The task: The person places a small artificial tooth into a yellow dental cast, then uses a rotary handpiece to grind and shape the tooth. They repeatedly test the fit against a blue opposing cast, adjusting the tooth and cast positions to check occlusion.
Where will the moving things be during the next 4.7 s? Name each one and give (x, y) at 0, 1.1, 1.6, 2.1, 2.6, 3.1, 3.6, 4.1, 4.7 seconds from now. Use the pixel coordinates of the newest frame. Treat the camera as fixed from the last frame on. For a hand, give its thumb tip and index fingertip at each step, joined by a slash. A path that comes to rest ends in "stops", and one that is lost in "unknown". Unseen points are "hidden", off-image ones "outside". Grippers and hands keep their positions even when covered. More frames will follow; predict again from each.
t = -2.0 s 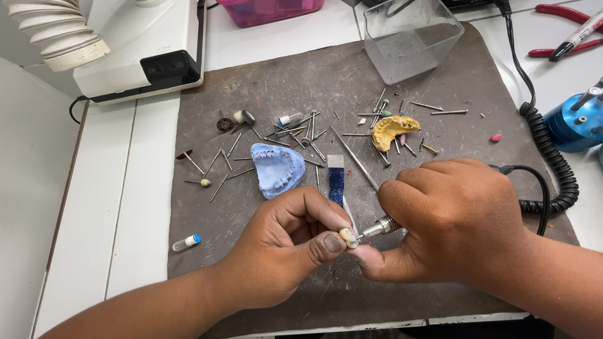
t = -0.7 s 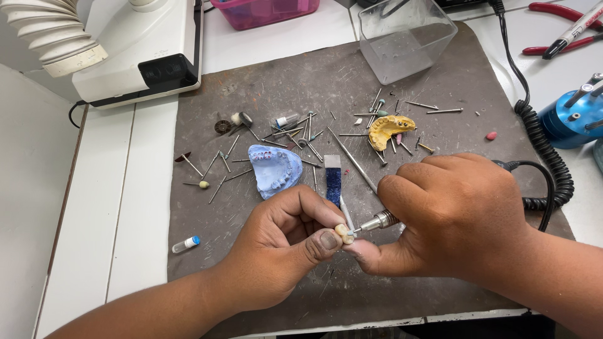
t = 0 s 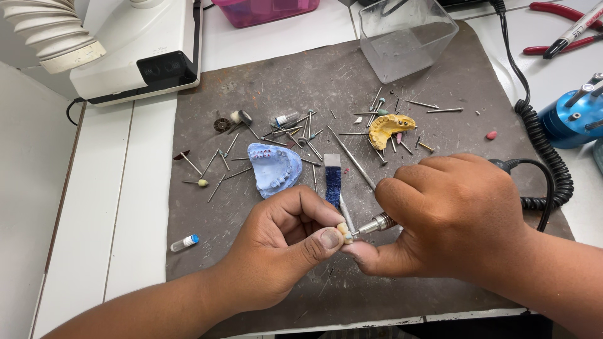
small ivory artificial tooth piece: (345, 233) (344, 228) (345, 239) (344, 237) (324, 225) (331, 222) (331, 229) (331, 236) (327, 210)
black and silver rotary handpiece: (384, 221) (383, 222) (384, 225) (382, 224) (392, 252) (371, 247) (384, 236) (445, 233) (421, 197)
left hand: (334, 236)/(335, 230) (334, 234)/(335, 229) (335, 239)/(334, 233) (335, 238)/(334, 232) (317, 232)/(318, 220) (326, 231)/(326, 216) (348, 240)/(344, 222) (330, 244)/(329, 232) (322, 220)/(324, 208)
right hand: (347, 246)/(412, 217) (350, 244)/(414, 216) (349, 249)/(414, 218) (349, 247)/(413, 220) (346, 258)/(367, 221) (346, 252)/(349, 229) (362, 240)/(360, 218) (397, 223)/(402, 207) (426, 212)/(411, 192)

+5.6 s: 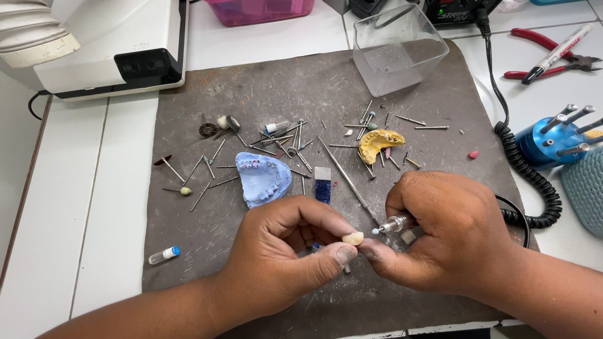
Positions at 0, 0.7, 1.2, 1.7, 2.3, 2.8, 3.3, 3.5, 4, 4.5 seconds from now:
small ivory artificial tooth piece: (353, 238) (362, 256) (361, 263) (358, 265) stops
black and silver rotary handpiece: (400, 222) (399, 239) (395, 252) (392, 256) (390, 256) stops
left hand: (346, 253)/(348, 235) (350, 285)/(351, 265) (355, 293)/(353, 273) (356, 299)/(355, 278) (358, 298)/(355, 280) (358, 301)/(353, 282) stops
right hand: (366, 248)/(402, 217) (360, 257)/(406, 229) (362, 263)/(411, 232) (357, 261)/(407, 234) (358, 262)/(402, 234) (355, 261)/(402, 235) (357, 262)/(403, 236) (355, 265)/(407, 238) (354, 263)/(403, 237) (355, 266)/(400, 235)

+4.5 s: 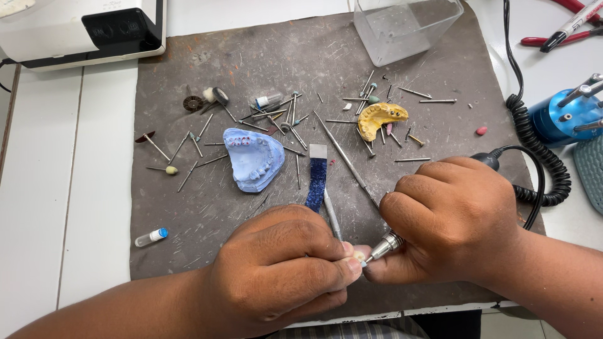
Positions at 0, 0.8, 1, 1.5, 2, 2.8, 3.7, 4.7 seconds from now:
small ivory artificial tooth piece: (358, 256) (358, 256) (358, 256) (357, 256) (359, 255) (359, 250) (354, 240) (303, 167)
black and silver rotary handpiece: (391, 242) (391, 243) (391, 243) (391, 243) (391, 242) (395, 241) (413, 263) (391, 137)
left hand: (362, 289)/(353, 275) (362, 284)/(352, 273) (359, 287)/(353, 273) (357, 292)/(350, 273) (349, 286)/(347, 263) (343, 266)/(343, 253) (343, 265)/(344, 247) (292, 180)/(297, 159)
right hand: (355, 251)/(406, 218) (354, 251)/(410, 222) (356, 251)/(413, 223) (352, 253)/(411, 222) (358, 251)/(410, 221) (361, 251)/(421, 226) (365, 251)/(374, 220) (420, 176)/(394, 143)

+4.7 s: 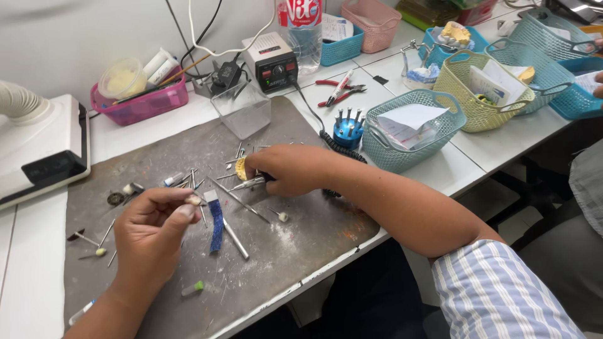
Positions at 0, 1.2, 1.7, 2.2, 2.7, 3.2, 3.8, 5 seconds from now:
small ivory artificial tooth piece: (193, 201) hidden hidden hidden hidden hidden outside hidden
black and silver rotary handpiece: (263, 179) (284, 174) stops
left hand: (187, 210)/(188, 197) (214, 239)/(217, 213) (218, 226)/(219, 209) (208, 248)/(212, 227) (203, 245)/(204, 222) (204, 232)/(207, 212) (205, 229)/(209, 211) (204, 222)/(196, 197)
right hand: (273, 189)/(252, 176) (241, 227)/(216, 215) (239, 211)/(226, 198) (252, 184)/(249, 182) (296, 265)/(294, 263) (306, 297)/(298, 277) outside (252, 182)/(243, 174)

